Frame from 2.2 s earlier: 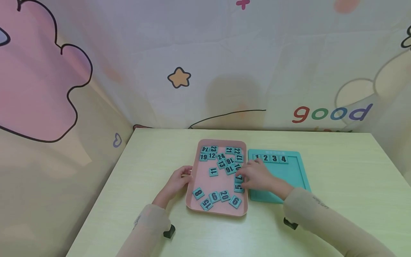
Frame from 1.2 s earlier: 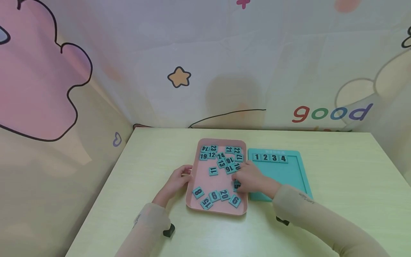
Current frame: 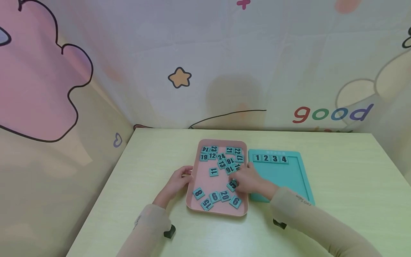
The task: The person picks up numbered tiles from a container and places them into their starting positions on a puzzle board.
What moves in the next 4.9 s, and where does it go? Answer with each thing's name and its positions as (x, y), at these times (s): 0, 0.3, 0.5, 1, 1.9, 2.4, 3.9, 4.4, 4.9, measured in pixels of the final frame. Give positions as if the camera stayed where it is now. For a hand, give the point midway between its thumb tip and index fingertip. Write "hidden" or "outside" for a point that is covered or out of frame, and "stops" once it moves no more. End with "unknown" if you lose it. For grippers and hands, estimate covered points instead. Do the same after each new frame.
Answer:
teal number 5 tile: (233, 185) (233, 185) (232, 185) (240, 172) (282, 158) (293, 160) stops
right hand: (232, 181) (233, 181) (233, 181) (240, 169) (280, 156) (290, 158) (290, 157) (271, 154) (249, 168)

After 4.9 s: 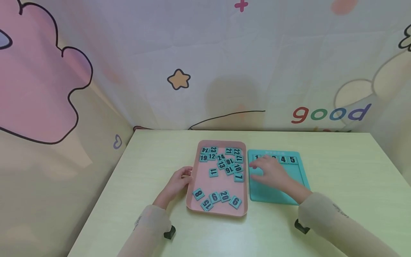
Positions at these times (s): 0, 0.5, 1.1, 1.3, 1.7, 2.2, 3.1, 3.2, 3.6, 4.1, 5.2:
teal number 6 tile: (236, 202) (236, 202) (236, 202) (235, 202) (236, 202) (235, 194) (255, 167) (258, 166) (261, 165) (258, 165) hidden
right hand: (248, 168) (239, 184) (236, 195) (236, 198) (236, 200) (234, 191) (253, 165) (256, 163) (260, 163) (256, 163) (241, 167)

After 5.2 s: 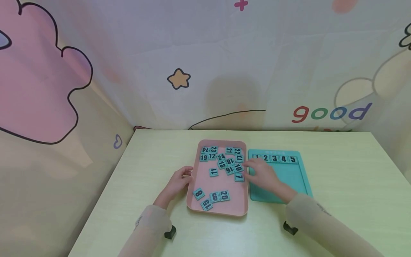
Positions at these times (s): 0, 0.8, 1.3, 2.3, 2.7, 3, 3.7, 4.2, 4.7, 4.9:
teal number 7 tile: (239, 177) (240, 177) (237, 178) (236, 178) (238, 170) (249, 164) (268, 166) stops
right hand: (242, 167) (237, 174) (236, 175) (236, 177) (237, 169) (247, 160) (267, 163) (265, 164) (260, 161) (255, 161)

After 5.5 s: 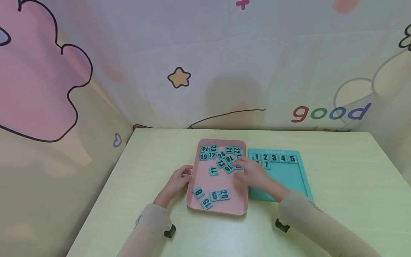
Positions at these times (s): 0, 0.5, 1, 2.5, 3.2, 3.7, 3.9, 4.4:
teal number 8 tile: (199, 193) (199, 193) (199, 193) (200, 191) (200, 191) (210, 180) (219, 173) (247, 164)
right hand: (233, 167) (214, 181) (204, 186) (203, 185) (204, 187) (212, 176) (222, 169) (248, 161)

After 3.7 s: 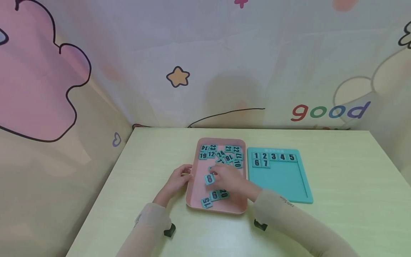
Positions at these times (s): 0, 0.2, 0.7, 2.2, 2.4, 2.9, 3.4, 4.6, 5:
teal number 8 tile: (209, 179) (218, 172) (246, 163) (275, 164) stops
right hand: (211, 175) (222, 169) (248, 160) (275, 162) (274, 161) (266, 157) (240, 166) (216, 190) (211, 195)

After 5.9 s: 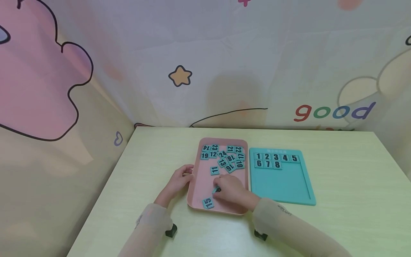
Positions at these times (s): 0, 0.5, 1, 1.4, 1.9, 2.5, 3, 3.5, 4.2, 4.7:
teal number 9 tile: (215, 190) (219, 195) (218, 194) (216, 194) (225, 178) (261, 165) (285, 164) (288, 167) (286, 165) hidden
right hand: (215, 188) (219, 185) (218, 186) (218, 189) (226, 176) (260, 163) (283, 162) (286, 164) (278, 161) (257, 163)

